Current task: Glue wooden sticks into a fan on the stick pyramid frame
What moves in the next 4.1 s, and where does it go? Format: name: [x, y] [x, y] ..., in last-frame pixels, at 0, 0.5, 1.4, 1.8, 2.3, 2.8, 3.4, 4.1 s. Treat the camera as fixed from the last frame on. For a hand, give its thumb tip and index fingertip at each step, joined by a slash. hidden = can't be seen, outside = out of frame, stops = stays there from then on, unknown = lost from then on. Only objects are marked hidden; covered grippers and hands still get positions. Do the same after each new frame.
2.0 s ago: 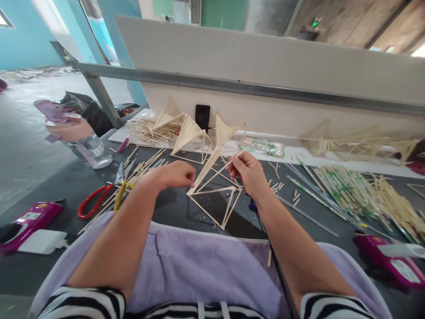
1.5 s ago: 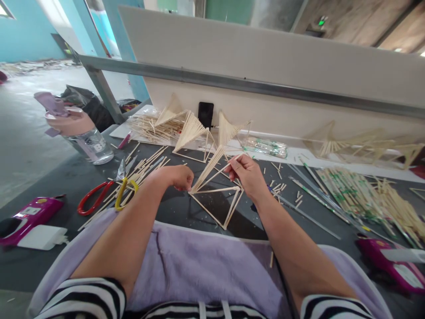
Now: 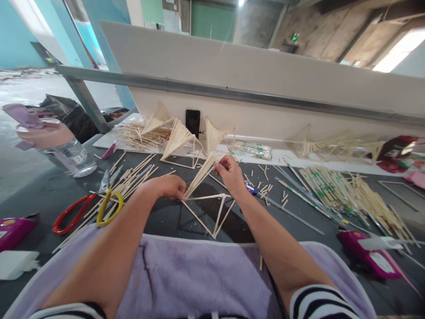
left hand: [184, 199]/[179, 198] [184, 199]/[180, 198] [184, 199]/[183, 197] [187, 198]/[184, 196] [186, 198]/[185, 198] [185, 198]/[186, 198] [185, 198]/[185, 198] [217, 169]/[215, 152]

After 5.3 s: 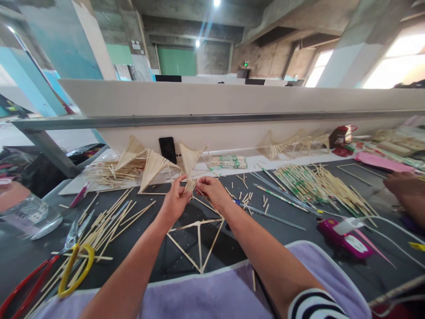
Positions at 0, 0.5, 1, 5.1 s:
wooden stick: [185, 197] [187, 192] [190, 191] [156, 224]
scissors with red and yellow handles: [64, 256] [64, 256] [64, 256] [234, 286]
left hand: [193, 193]/[187, 177] [192, 189]/[194, 182] [192, 192]/[193, 198] [166, 229]/[170, 227]
right hand: [195, 184]/[199, 186] [197, 183]/[199, 184] [200, 187]/[201, 184] [236, 299]/[210, 257]

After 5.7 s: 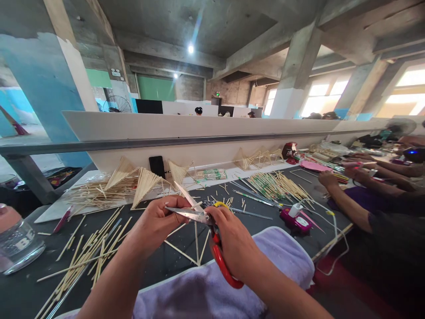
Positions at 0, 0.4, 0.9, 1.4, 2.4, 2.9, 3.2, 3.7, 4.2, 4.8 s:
scissors with red and yellow handles: [212, 225] [211, 225] [215, 227] [219, 230] [221, 230] [218, 231] [218, 230] [219, 231] [219, 233] [217, 239]
left hand: [194, 215]/[192, 218] [192, 216]/[189, 222] [195, 212]/[195, 215] [199, 216]/[196, 221] [198, 213]/[201, 215] [197, 215]/[193, 221] [193, 212]/[192, 223] [197, 212]/[193, 222] [198, 213]/[194, 219] [183, 214]/[184, 219]
right hand: [221, 237]/[204, 215] [219, 236]/[203, 215] [220, 240]/[207, 219] [224, 245]/[211, 222] [228, 243]/[213, 224] [227, 245]/[212, 224] [226, 242]/[213, 224] [226, 242]/[213, 227] [227, 246]/[215, 231] [222, 249]/[208, 231]

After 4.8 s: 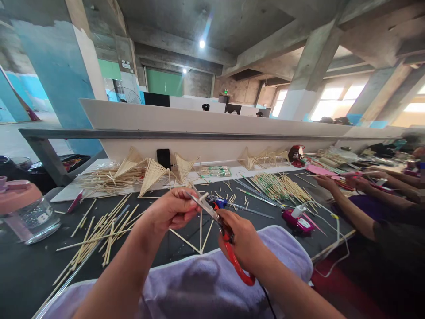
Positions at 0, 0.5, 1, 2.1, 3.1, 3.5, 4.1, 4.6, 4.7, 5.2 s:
wooden stick: [196, 201] [172, 202] [143, 204] [177, 191] hidden hidden [136, 184] [146, 181] [148, 180] [154, 184]
scissors with red and yellow handles: [223, 227] [145, 265] [108, 266] [140, 242] [104, 254] [103, 251] [184, 219] [188, 221] [187, 222] [186, 216]
right hand: [226, 237]/[214, 220] [146, 276]/[146, 264] [104, 269]/[110, 259] [189, 199]/[184, 197] [93, 291]/[114, 249] [100, 274]/[117, 240] [183, 240]/[174, 212] [192, 233]/[182, 203] [192, 233]/[182, 205] [196, 231]/[184, 200]

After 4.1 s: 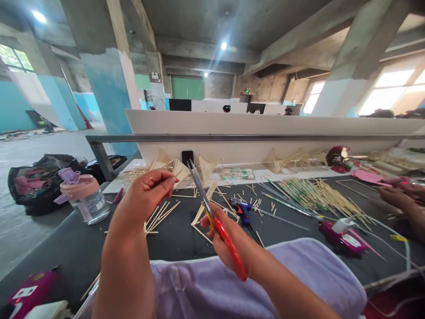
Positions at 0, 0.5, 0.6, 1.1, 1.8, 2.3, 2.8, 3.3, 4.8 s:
wooden stick: [173, 181] [180, 179] [182, 178] [187, 182] [194, 188] [201, 181] [201, 185] [201, 183] [214, 189]
scissors with red and yellow handles: [212, 217] [217, 219] [216, 220] [215, 214] [220, 217] [229, 214] [230, 218] [228, 214] [239, 223]
left hand: [177, 181]/[177, 182] [184, 182]/[183, 183] [185, 182]/[185, 185] [194, 189]/[193, 187] [199, 192]/[197, 194] [205, 185]/[204, 195] [205, 190]/[199, 201] [205, 188]/[198, 200] [216, 195]/[216, 204]
right hand: [210, 237]/[201, 209] [220, 231]/[210, 201] [219, 231]/[210, 203] [223, 230]/[212, 198] [221, 225]/[213, 205] [232, 221]/[221, 205] [234, 225]/[223, 209] [232, 222]/[221, 203] [239, 231]/[234, 220]

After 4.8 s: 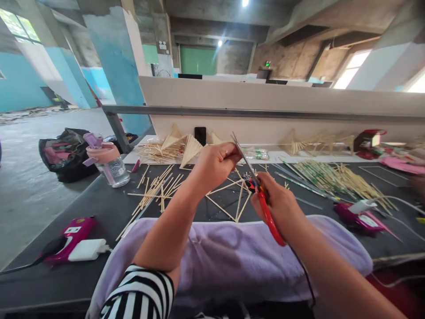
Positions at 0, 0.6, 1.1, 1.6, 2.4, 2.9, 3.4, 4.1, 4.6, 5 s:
wooden stick: [238, 152] [215, 141] [202, 135] [178, 143] [199, 180] hidden hidden [221, 150] [230, 148] [219, 136]
scissors with red and yellow handles: [258, 189] [255, 188] [240, 187] [181, 204] [196, 190] stops
right hand: [258, 195]/[252, 185] [258, 192]/[250, 180] [244, 202]/[236, 190] [177, 214]/[183, 204] [252, 199]/[248, 206] unknown

